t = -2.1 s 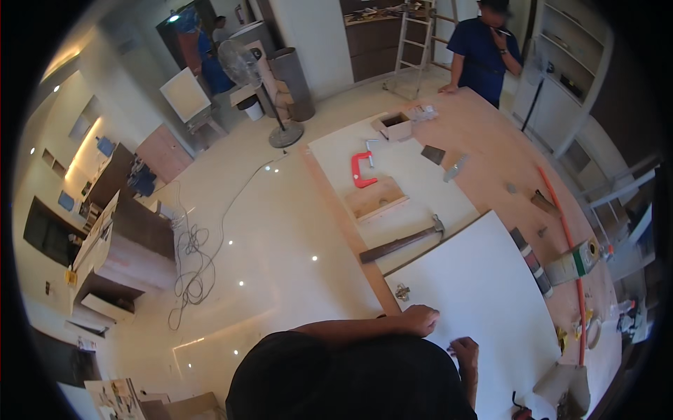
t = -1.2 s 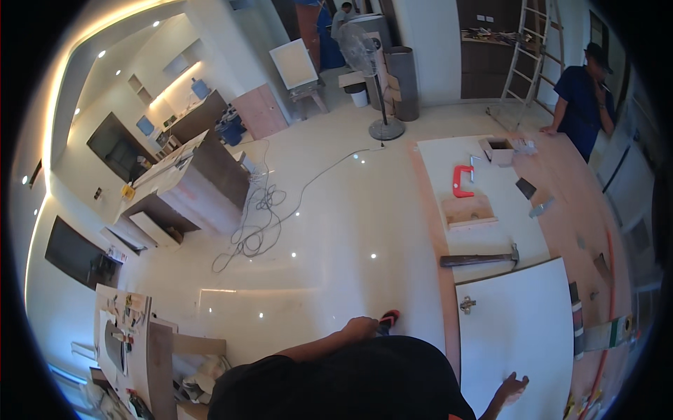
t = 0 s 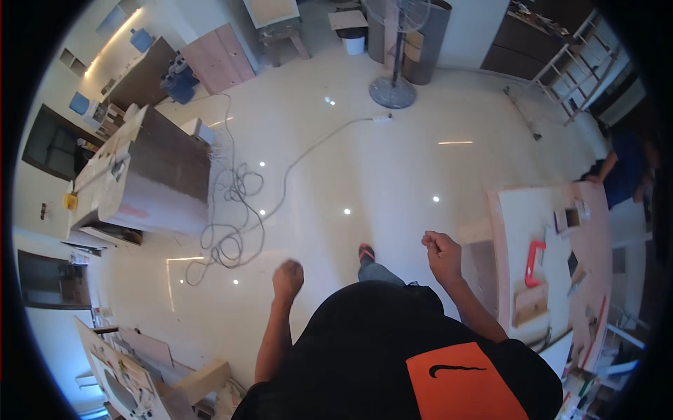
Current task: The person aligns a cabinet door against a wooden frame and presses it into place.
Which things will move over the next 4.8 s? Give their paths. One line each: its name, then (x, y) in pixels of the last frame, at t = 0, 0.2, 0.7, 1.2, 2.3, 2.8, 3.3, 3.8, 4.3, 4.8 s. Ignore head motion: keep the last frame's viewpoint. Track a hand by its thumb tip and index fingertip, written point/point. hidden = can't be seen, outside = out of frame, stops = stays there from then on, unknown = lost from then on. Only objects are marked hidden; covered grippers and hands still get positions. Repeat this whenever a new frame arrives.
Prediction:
white-framed cabinet door with light wood panel: (272, 8) (272, 8) (272, 8) (272, 8) (272, 8) (272, 8) (272, 8) outside outside outside
left hand: (299, 263)/(297, 266) (285, 308)/(281, 311) (285, 222)/(283, 225) (273, 59)/(270, 61) (269, 35)/(267, 38) (278, 44)/(274, 47) (267, 23)/(265, 26) outside outside outside
right hand: (430, 242)/(427, 234) (404, 168)/(399, 162) (353, 88)/(354, 88) (340, 38)/(341, 38) outside outside outside outside outside outside

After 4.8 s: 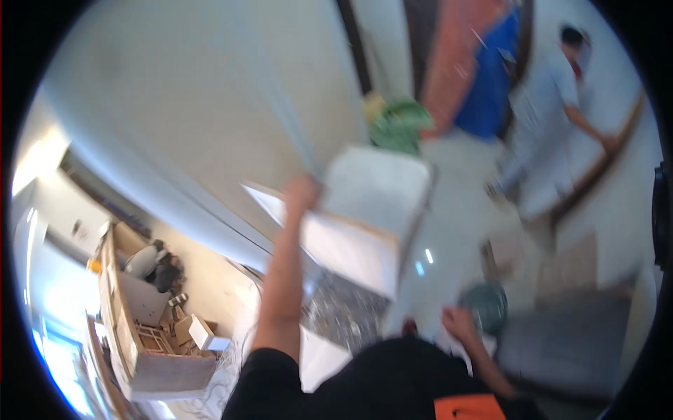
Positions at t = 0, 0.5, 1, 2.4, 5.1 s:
white-framed cabinet door with light wood panel: (339, 249) (330, 253) (323, 261) (322, 288) (325, 277)
left hand: (317, 186)/(309, 184) (311, 205)/(308, 208) (299, 212)/(290, 208) (257, 269)/(227, 268) (263, 253)/(235, 251)
right hand: (442, 313)/(444, 310) (389, 296)/(404, 260) (368, 300)/(364, 273) (399, 272)/(385, 267) (464, 111)/(401, 86)

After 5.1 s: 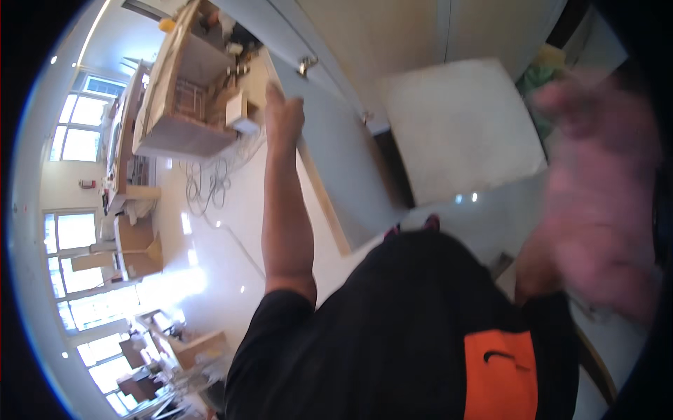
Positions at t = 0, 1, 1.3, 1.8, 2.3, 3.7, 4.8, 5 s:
white-framed cabinet door with light wood panel: (339, 168) (314, 152) (314, 147) (329, 152) (318, 169) (323, 105) (423, 102) (421, 110)
left hand: (294, 99)/(270, 80) (289, 103)/(265, 88) (292, 98)/(266, 86) (306, 92)/(280, 83) (279, 114)/(246, 114) (226, 104)/(247, 107) (305, 69)/(316, 90) (310, 78)/(312, 100)
right hand: (624, 302)/(648, 153) (341, 259)/(312, 217) (342, 248)/(309, 202) (369, 240)/(341, 193) (402, 227)/(370, 188) (439, 61)/(447, 57) (482, 30)/(482, 36) (476, 40)/(475, 45)

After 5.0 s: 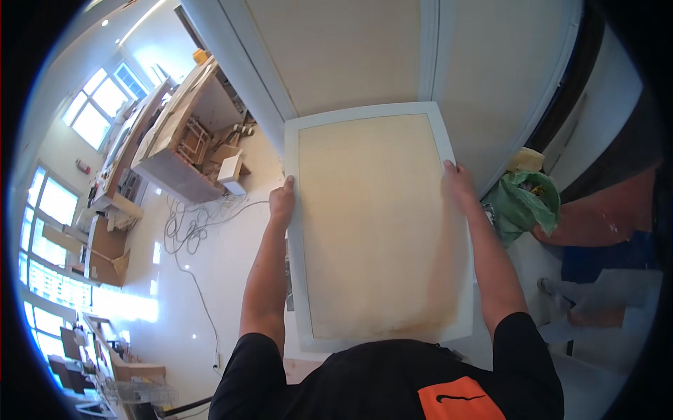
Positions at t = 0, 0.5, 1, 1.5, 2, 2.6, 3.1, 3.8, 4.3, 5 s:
white-framed cabinet door with light wood panel: (376, 223) (373, 228) (381, 228) (384, 230) (378, 239) (375, 239) (376, 238) (370, 237) (379, 236) (383, 239)
left hand: (290, 173)/(289, 192) (296, 177)/(295, 196) (299, 180)/(298, 198) (300, 181)/(300, 199) (302, 188)/(302, 206) (302, 197)/(300, 212) (305, 195)/(301, 211) (301, 194)/(299, 210) (306, 192)/(306, 207) (308, 193)/(309, 206)
right hand: (445, 158)/(446, 163) (444, 167)/(445, 172) (443, 168)/(446, 173) (444, 170)/(445, 173) (440, 179)/(444, 183) (433, 184)/(436, 192) (437, 185)/(439, 191) (436, 183)/(437, 188) (439, 182)/(442, 186) (443, 184)/(445, 186)

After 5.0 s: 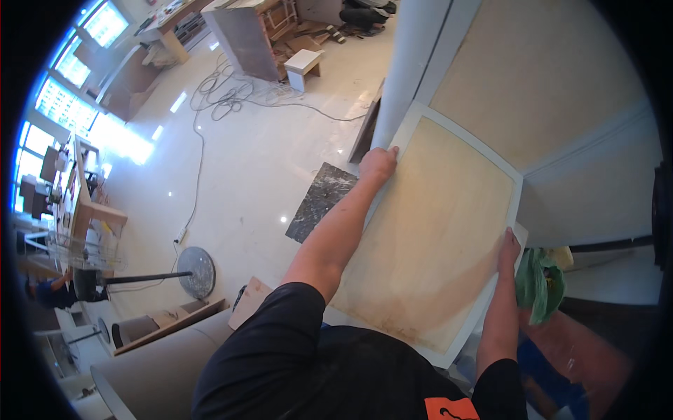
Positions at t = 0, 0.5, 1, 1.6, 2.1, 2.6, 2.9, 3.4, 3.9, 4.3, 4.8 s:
white-framed cabinet door with light wood panel: (431, 236) (430, 235) (434, 233) (433, 236) (432, 235) (464, 222) (528, 226) (596, 232) (583, 233) (576, 219) (570, 237)
left hand: (393, 145)/(382, 157) (390, 144)/(374, 157) (386, 142)/(371, 157) (387, 141)/(374, 156) (388, 142)/(372, 150) (390, 107)/(374, 117) outside (501, 19)/(490, 46) (503, 70)/(483, 69) (473, 75)/(465, 83) (489, 85)/(481, 122)
right hand: (509, 224)/(505, 225) (508, 222)/(504, 225) (509, 225)/(503, 229) (508, 226)/(502, 229) (509, 227)/(503, 231) (550, 231)/(540, 232) (642, 249)/(631, 242) (643, 294)/(640, 285) (626, 297)/(607, 298) (571, 268)/(600, 300) (557, 273)/(593, 302)

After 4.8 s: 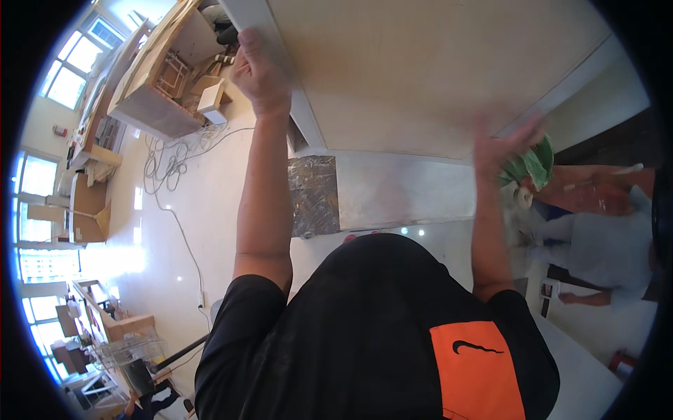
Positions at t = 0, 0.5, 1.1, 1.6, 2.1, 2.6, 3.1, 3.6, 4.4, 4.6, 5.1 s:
white-framed cabinet door with light wood panel: (426, 58) (422, 54) (419, 36) (415, 38) (434, 53) (419, 14) (491, 75) (566, 113) (582, 139) (581, 134) (576, 117)
left hand: (241, 30)/(271, 48) (286, 71)/(291, 94) (326, 144)/(319, 145) (314, 140)/(321, 140) (269, 108)/(280, 97) (249, 98)/(255, 81) (331, 84)/(343, 91) (543, 65)/(526, 82) (574, 91)/(566, 109) (572, 89)/(563, 110) (553, 100)/(537, 113)
right hand: (476, 106)/(540, 107) (574, 49)/(561, 52) (547, 25)/(542, 44) (543, 25)/(549, 32) (553, 47)/(554, 61) (554, 76)/(545, 81) (577, 76)/(564, 72) (618, 127)/(605, 118) (619, 168)/(611, 155) (619, 155)/(608, 148) (622, 138)/(609, 124)

